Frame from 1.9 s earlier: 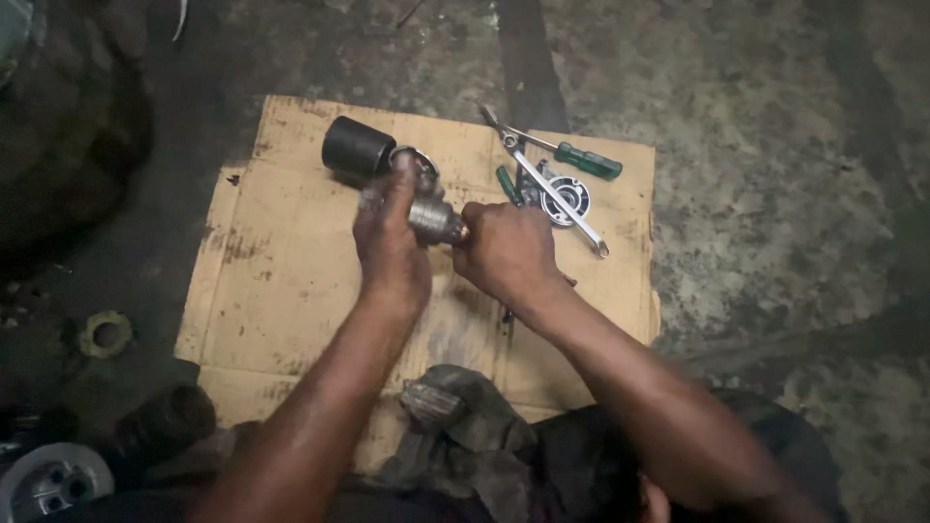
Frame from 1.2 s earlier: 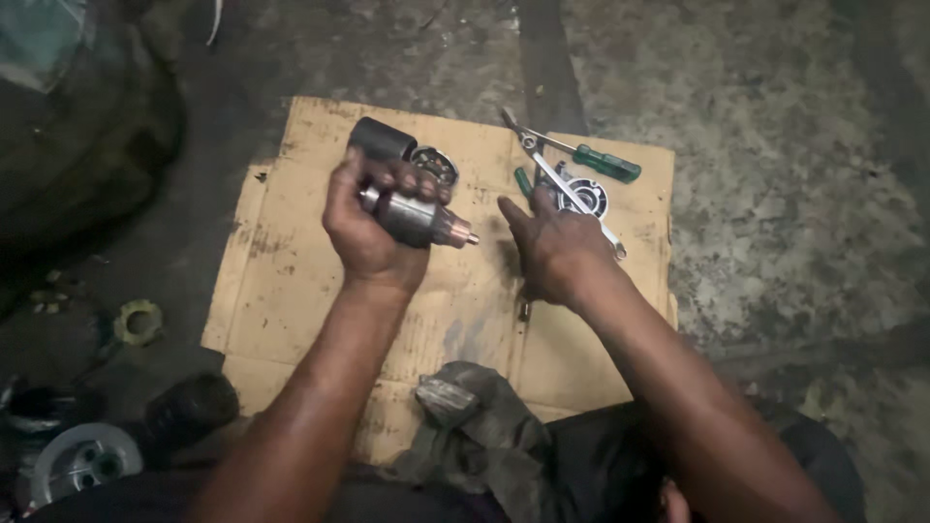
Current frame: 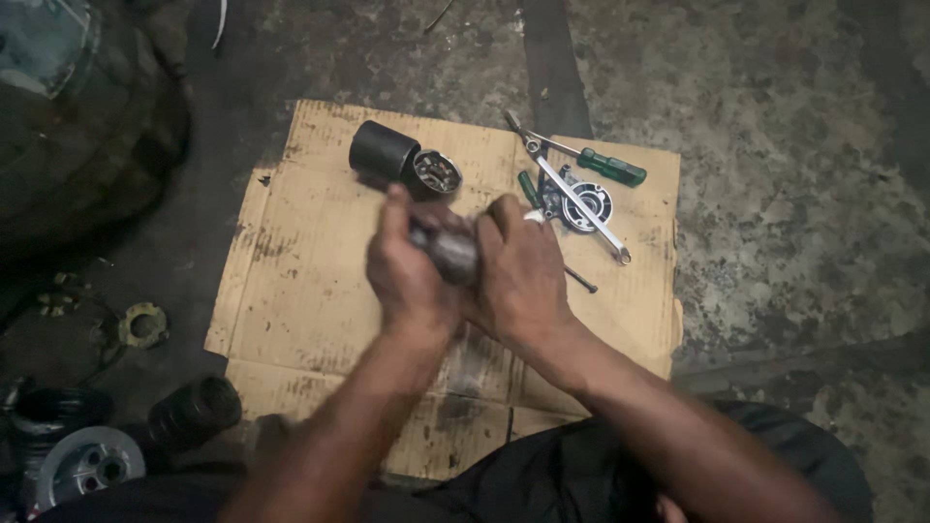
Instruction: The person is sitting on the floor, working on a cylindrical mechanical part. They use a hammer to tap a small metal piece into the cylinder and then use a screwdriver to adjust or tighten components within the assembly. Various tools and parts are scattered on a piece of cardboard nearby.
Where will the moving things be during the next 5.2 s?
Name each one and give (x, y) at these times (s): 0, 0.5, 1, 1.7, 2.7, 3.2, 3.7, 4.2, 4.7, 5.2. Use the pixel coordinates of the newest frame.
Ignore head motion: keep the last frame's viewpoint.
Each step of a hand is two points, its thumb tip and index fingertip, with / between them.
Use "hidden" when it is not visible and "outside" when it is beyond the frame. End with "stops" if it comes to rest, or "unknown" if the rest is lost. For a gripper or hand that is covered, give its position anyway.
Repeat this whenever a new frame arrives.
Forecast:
metal motor armature with copper commutator: (449, 253) (461, 301) (457, 269) (377, 211) (378, 221) (454, 240) (450, 245) (445, 230) stops
dirty grey rag: (477, 298) (517, 413) (477, 319) (427, 229) (452, 363) (440, 369) stops
small green screwdriver: (530, 193) (530, 193) (530, 193) (530, 193) (530, 193) (530, 193) (510, 194) (494, 258) (479, 266) (473, 271)
silver ring wrench: (578, 200) (578, 200) (578, 200) (578, 200) (578, 200) (578, 200) (574, 203) (562, 210) stops
left hand: (384, 190)/(416, 215) (464, 238)/(447, 296) (420, 205)/(430, 238) (313, 168)/(336, 194) (301, 162)/(333, 199) (454, 201)/(440, 193) (474, 227)/(457, 217) (462, 214)/(451, 213) stops
right hand: (461, 293)/(477, 224) (478, 373)/(444, 313) (462, 302)/(483, 296) (446, 274)/(451, 198) (413, 345)/(425, 334) (453, 271)/(469, 242) (521, 208)/(535, 201) (488, 258)/(496, 251) (492, 266)/(486, 254) (487, 271)/(479, 256)

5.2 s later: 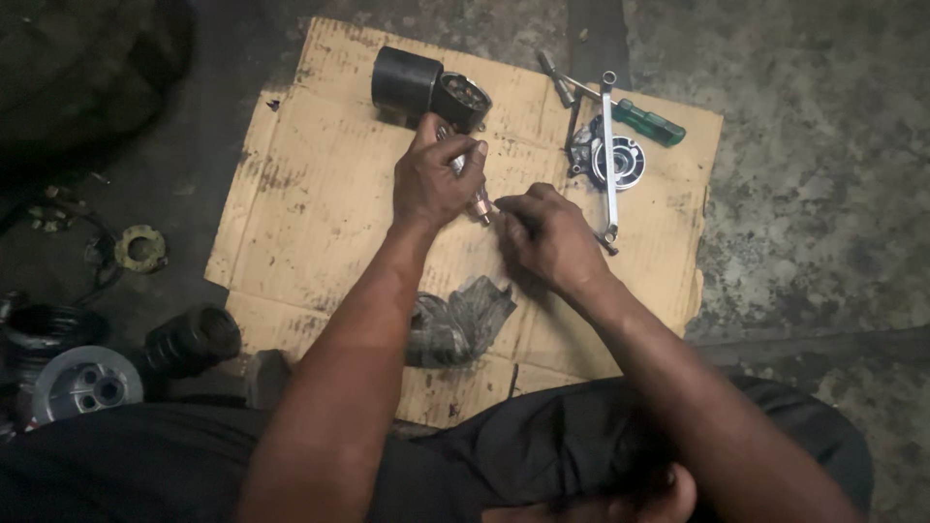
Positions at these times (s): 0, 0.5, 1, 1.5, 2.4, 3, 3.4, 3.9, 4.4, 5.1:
small green screwdriver: (519, 219) (524, 220) (516, 220) (513, 243) (510, 224) stops
right hand: (510, 223)/(503, 205) (518, 219)/(515, 208) (511, 221)/(505, 208) (510, 251)/(508, 242) (500, 226)/(495, 206) (504, 231)/(495, 215) (504, 228)/(497, 213) (506, 232)/(497, 217) stops

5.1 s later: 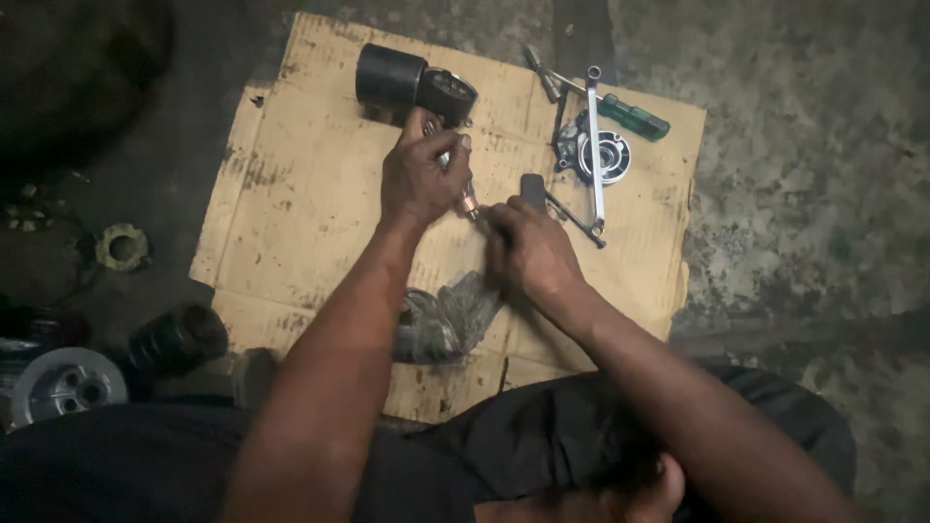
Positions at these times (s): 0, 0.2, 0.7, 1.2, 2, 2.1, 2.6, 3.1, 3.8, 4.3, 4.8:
small green screwdriver: (500, 228) (496, 222) (518, 223) (507, 221) (495, 226) (495, 225) (497, 227) (493, 224) (500, 237) (507, 225) (503, 223)
left hand: (465, 143)/(463, 143) (466, 141)/(462, 145) (455, 141)/(453, 138) (448, 145)/(452, 145) (454, 146)/(455, 146) (454, 148)/(457, 148) (453, 145)/(456, 145) stops
right hand: (494, 233)/(483, 209) (495, 233)/(481, 210) (505, 222)/(495, 210) (493, 223)/(490, 208) (492, 232)/(481, 213) (493, 232)/(482, 212) (494, 232)/(483, 217) (491, 230)/(478, 207) (489, 242)/(485, 233) (490, 226)/(486, 212) (494, 226)/(485, 207)

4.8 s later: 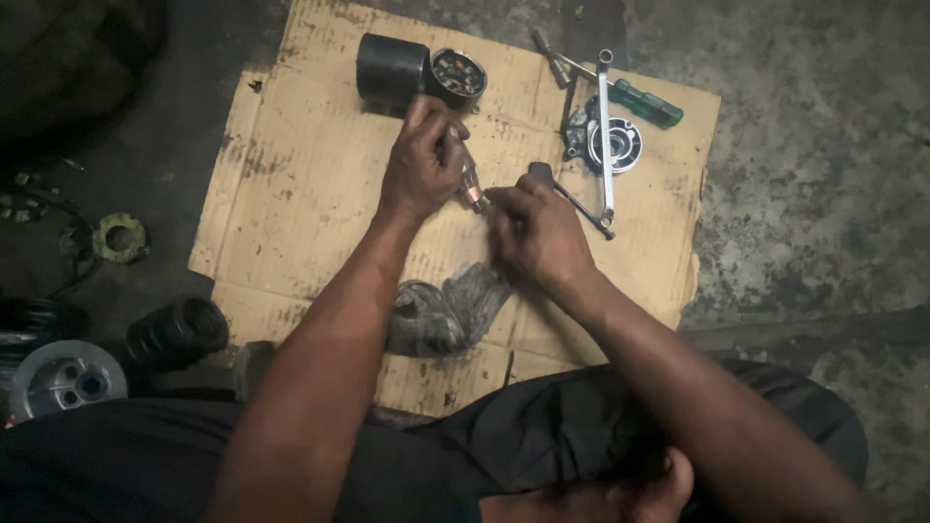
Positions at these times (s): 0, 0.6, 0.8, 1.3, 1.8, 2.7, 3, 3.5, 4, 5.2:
small green screwdriver: (509, 214) (502, 211) (507, 224) (513, 213) (507, 221) (501, 235) (513, 208) (506, 215) (504, 215) (494, 219)
left hand: (451, 130)/(458, 133) (453, 131)/(460, 133) (455, 131)/(460, 132) (441, 147)/(453, 137) (457, 145)/(457, 142) (454, 134)/(457, 134) stops
right hand: (500, 216)/(491, 196) (495, 211)/(484, 194) (504, 232)/(495, 220) (497, 217)/(491, 201) (492, 224)/(489, 208) (496, 243)/(490, 235) (504, 215)/(496, 198) (494, 219)/(487, 199) (495, 217)/(484, 198) (498, 232)/(476, 205)

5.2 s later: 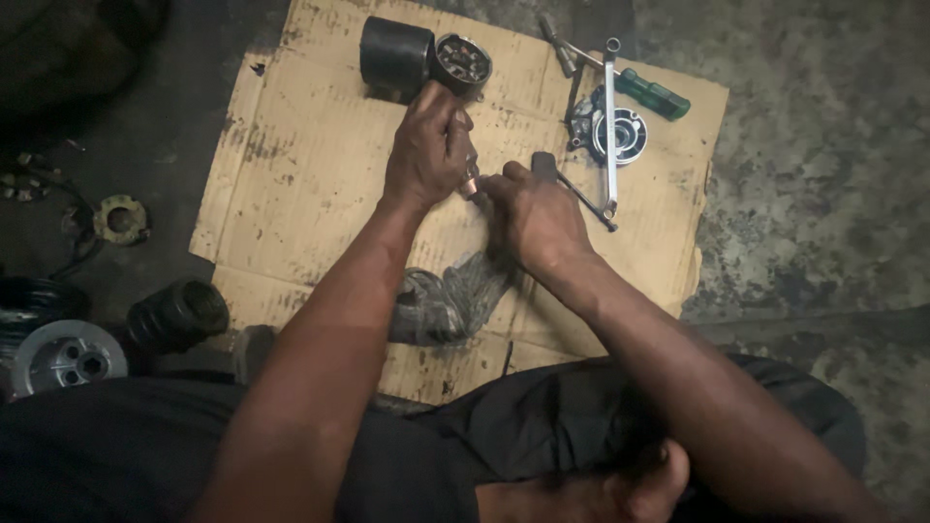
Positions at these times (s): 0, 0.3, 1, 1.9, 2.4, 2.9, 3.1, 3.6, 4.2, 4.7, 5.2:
left hand: (460, 114)/(461, 121) (458, 116)/(462, 118) (439, 123)/(454, 104) (448, 123)/(458, 117) stops
right hand: (502, 214)/(480, 186) (505, 222)/(495, 205) (499, 201)/(495, 186) (499, 207)/(488, 192) (504, 198)/(498, 185) (495, 201)/(491, 186) (494, 201)/(490, 188) (496, 203)/(486, 189) (498, 207)/(481, 191) (499, 208)/(481, 189) (496, 205)/(480, 183)

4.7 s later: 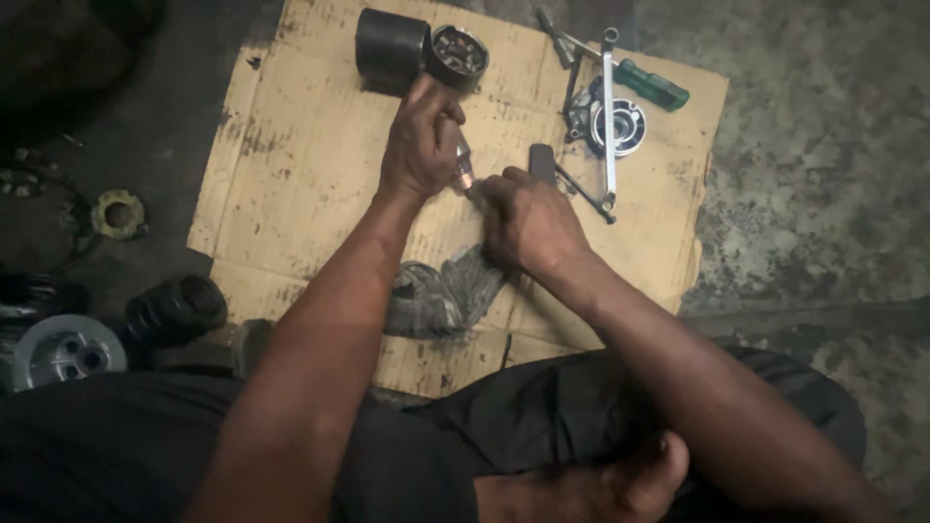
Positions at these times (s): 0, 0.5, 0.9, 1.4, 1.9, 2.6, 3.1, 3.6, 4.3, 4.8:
small green screwdriver: (494, 202) (491, 198) (491, 202) (489, 198) (478, 175) (499, 196) (499, 198) (502, 200) (490, 208) (491, 192)
right hand: (497, 206)/(478, 187) (494, 203)/(478, 181) (486, 202)/(474, 178) (489, 203)/(473, 174) (474, 179)/(466, 170) (485, 197)/(480, 177) (492, 199)/(484, 180) (487, 198)/(483, 184) (489, 210)/(475, 183) (489, 189)/(476, 172)

